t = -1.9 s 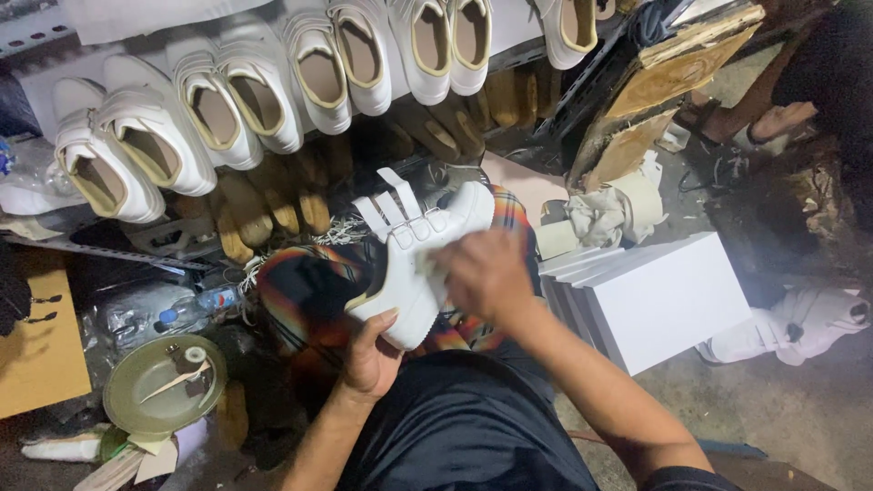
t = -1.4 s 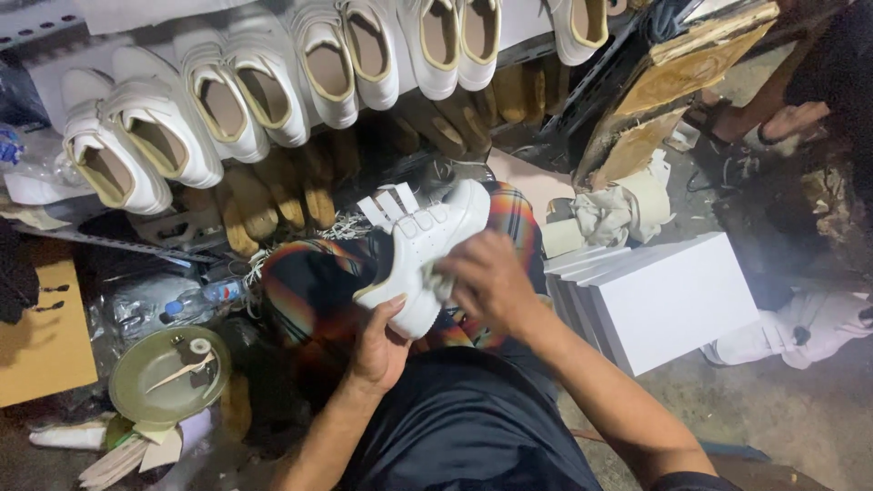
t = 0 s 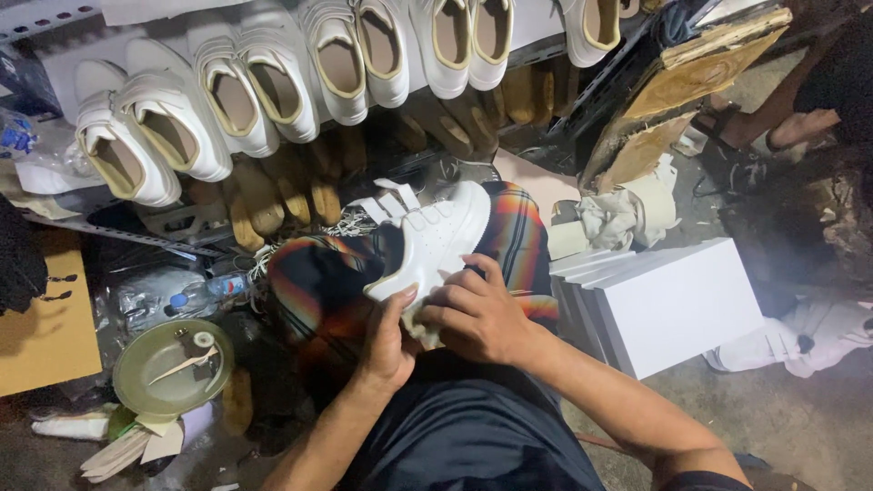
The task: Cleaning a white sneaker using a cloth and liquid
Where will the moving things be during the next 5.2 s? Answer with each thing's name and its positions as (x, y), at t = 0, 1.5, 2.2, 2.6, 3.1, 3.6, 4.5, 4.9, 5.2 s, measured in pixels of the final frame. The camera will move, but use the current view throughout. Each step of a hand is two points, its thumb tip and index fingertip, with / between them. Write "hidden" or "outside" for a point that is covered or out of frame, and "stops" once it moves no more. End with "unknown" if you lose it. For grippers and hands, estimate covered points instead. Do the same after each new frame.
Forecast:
white sneaker with three open straps: (434, 252) (422, 245) (427, 245) (429, 243) (424, 227) (434, 235) (436, 255) (426, 264) (417, 274)
small beige cleaning cloth: (420, 322) (426, 304) (423, 328) (422, 323) (435, 293) (426, 307) (451, 281) (489, 223) (502, 217)
left hand: (411, 272)/(422, 277) (406, 265)/(419, 272) (406, 270)/(433, 280) (408, 268)/(435, 272) (407, 276)/(416, 268) (398, 273)/(414, 267) (398, 290)/(401, 267) (394, 297)/(394, 275) (369, 311)/(385, 278)
right hand: (431, 323)/(424, 314) (435, 316)/(439, 300) (425, 344)/(424, 322) (428, 333)/(427, 318) (455, 311)/(446, 289) (432, 326)/(436, 300) (468, 286)/(461, 275) (517, 232)/(501, 213) (523, 231)/(511, 213)

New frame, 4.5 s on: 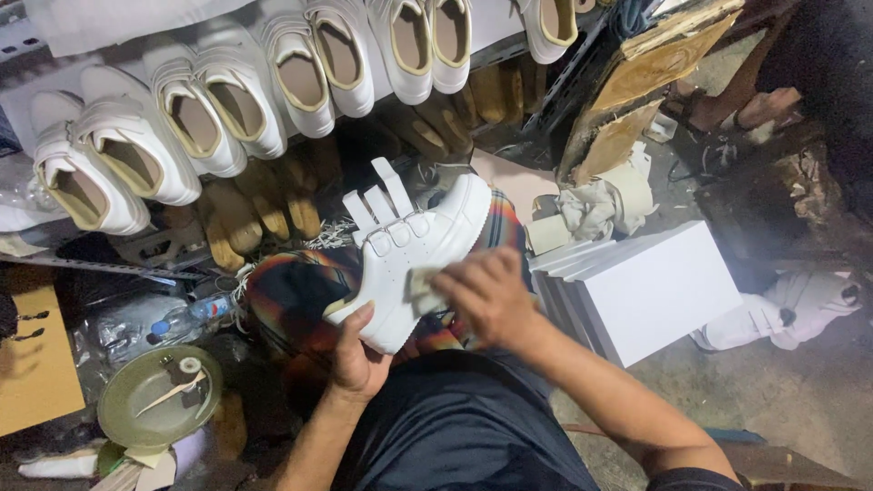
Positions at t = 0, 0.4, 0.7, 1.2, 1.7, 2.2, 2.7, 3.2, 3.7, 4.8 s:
white sneaker with three open straps: (409, 262) (400, 272) (393, 283) (390, 290) (389, 285) (394, 282) (401, 267) (405, 254) stops
small beige cleaning cloth: (424, 286) (458, 226) (470, 218) (449, 262) (470, 225) (453, 248) (428, 278) (427, 262) (393, 328) (423, 268)
left hand: (373, 300)/(376, 277) (370, 308)/(369, 286) (346, 324)/(361, 289) (334, 328)/(360, 299) (337, 323)/(373, 294) (340, 318)/(378, 293) (351, 300)/(372, 288) (361, 285)/(384, 277) (369, 268)/(398, 268) (376, 273)/(387, 262)
right hand: (442, 290)/(434, 280) (486, 232)/(469, 215) (492, 231)/(478, 214) (483, 268)/(462, 260) (495, 238)/(482, 221) (482, 250)/(457, 247) (448, 286)/(430, 271) (450, 272)/(437, 255) (411, 333)/(398, 318) (442, 274)/(429, 256)

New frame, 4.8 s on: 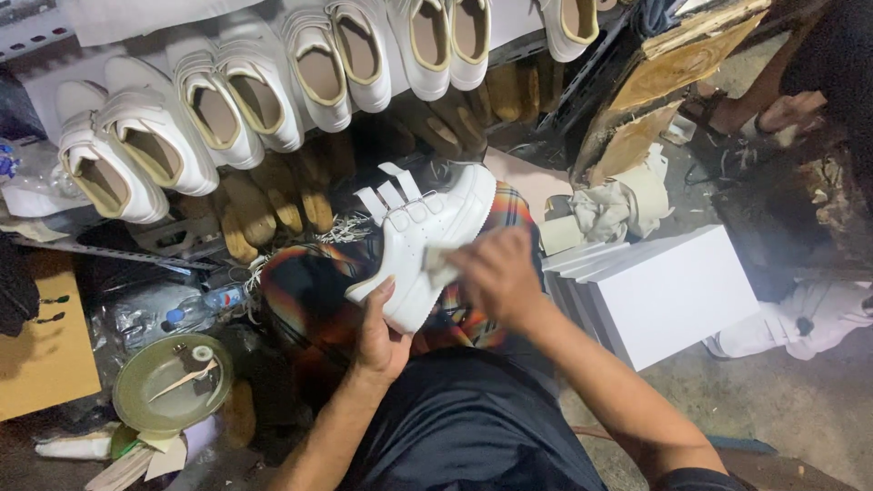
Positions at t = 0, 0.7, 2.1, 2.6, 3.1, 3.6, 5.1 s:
white sneaker with three open straps: (423, 245) (419, 245) (420, 258) (411, 266) (416, 266) (431, 280) (362, 251)
small beige cleaning cloth: (439, 265) (421, 277) (476, 208) (460, 245) (480, 206) (506, 167) (482, 215)
left hand: (393, 268)/(403, 257) (395, 266)/(407, 257) (393, 287)/(390, 264) (374, 300)/(373, 272) (383, 304)/(383, 276) (394, 312)/(383, 293) (374, 275)/(376, 252)
right hand: (459, 271)/(446, 252) (437, 280)/(423, 263) (497, 220)/(483, 203) (485, 253)/(464, 241) (503, 220)/(488, 207) (506, 177)/(498, 166) (493, 231)/(486, 218)

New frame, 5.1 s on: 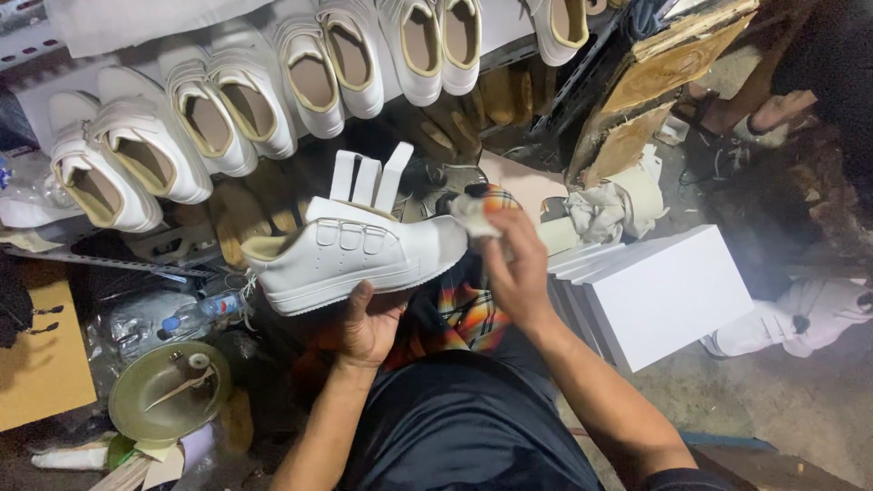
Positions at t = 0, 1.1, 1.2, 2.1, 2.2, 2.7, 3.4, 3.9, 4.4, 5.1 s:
small beige cleaning cloth: (473, 218) (456, 249) (460, 246) (438, 279) (435, 279) (478, 230) (435, 262) (417, 272) (444, 246) (479, 220)
left hand: (366, 280)/(368, 257) (373, 282)/(385, 278) (372, 284)/(387, 279) (375, 288)/(393, 281) (374, 289)/(395, 276) (353, 286)/(375, 273) (368, 268)/(378, 268) (369, 266)/(379, 266) (370, 271)/(379, 263) (353, 284)/(366, 276)
right hand: (484, 234)/(477, 222) (473, 267)/(460, 246) (473, 262)/(465, 244) (461, 287)/(446, 271) (457, 289)/(443, 270) (497, 240)/(486, 228) (459, 261)/(443, 255) (434, 281)/(421, 269) (463, 258)/(449, 243) (488, 224)/(479, 218)

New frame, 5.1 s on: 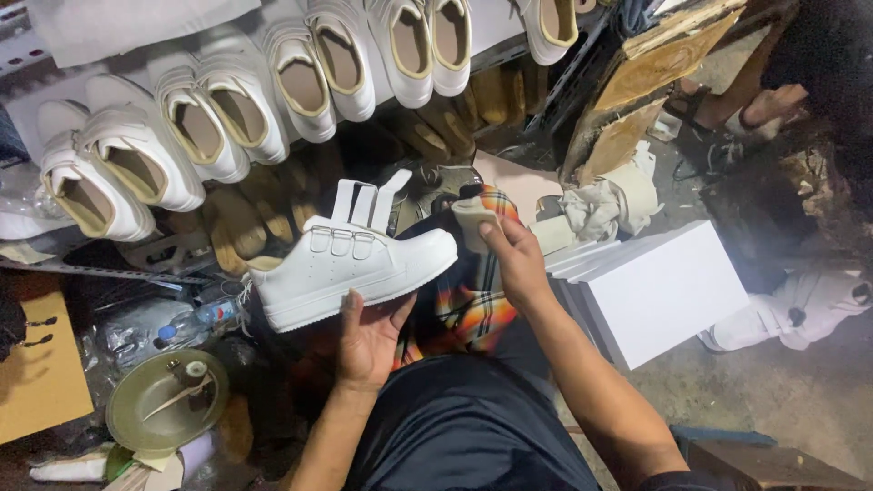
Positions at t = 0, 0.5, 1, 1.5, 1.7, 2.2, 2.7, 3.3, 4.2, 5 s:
white sneaker with three open straps: (346, 270) (360, 263) (361, 261) (363, 259) (353, 258) (352, 266) (351, 268) (356, 268) (355, 271) (358, 259)
small beige cleaning cloth: (473, 221) (448, 241) (450, 246) (445, 249) (442, 276) (446, 266) (451, 256) (452, 251) (455, 244) (403, 269)
left hand: (348, 287)/(361, 279) (346, 282)/(373, 264) (345, 279)/(381, 270) (345, 275)/(379, 265) (341, 275)/(370, 260) (351, 287)/(373, 265) (355, 284)/(379, 269) (373, 286)/(395, 275) (370, 293)/(391, 272) (397, 271)/(366, 295)
right hand: (483, 225)/(473, 219) (468, 250)/(455, 236) (469, 254)/(454, 243) (464, 259)/(451, 246) (463, 281)/(443, 271) (462, 267)/(449, 256) (468, 263)/(456, 250) (470, 261)/(461, 248) (473, 258)/(467, 243) (427, 282)/(407, 264)

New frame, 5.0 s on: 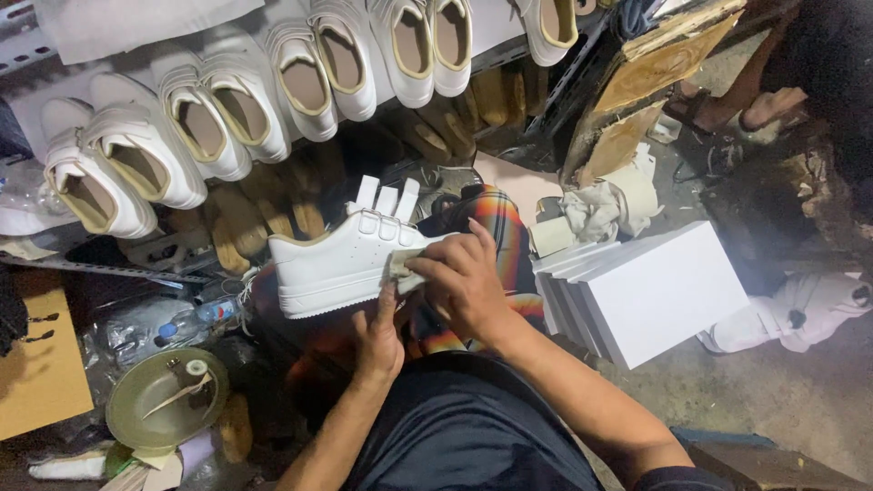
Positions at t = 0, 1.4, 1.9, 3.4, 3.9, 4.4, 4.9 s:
white sneaker with three open straps: (360, 259) (353, 257) (352, 257) (354, 265) (366, 257) (396, 247) (391, 240)
small beige cleaning cloth: (405, 269) (425, 259) (447, 250) (426, 244) (400, 265) (383, 272) (463, 236)
left hand: (399, 270)/(368, 295) (375, 266)/(381, 254) (367, 273)/(366, 262) (383, 277)/(391, 291) (400, 274)/(369, 299) (422, 272)/(412, 270) (394, 259)/(395, 259)
right hand: (429, 282)/(410, 264) (442, 267)/(429, 254) (464, 254)/(453, 244) (443, 251)/(435, 236) (425, 263)/(411, 260) (407, 275)/(397, 265) (484, 247)/(470, 235)

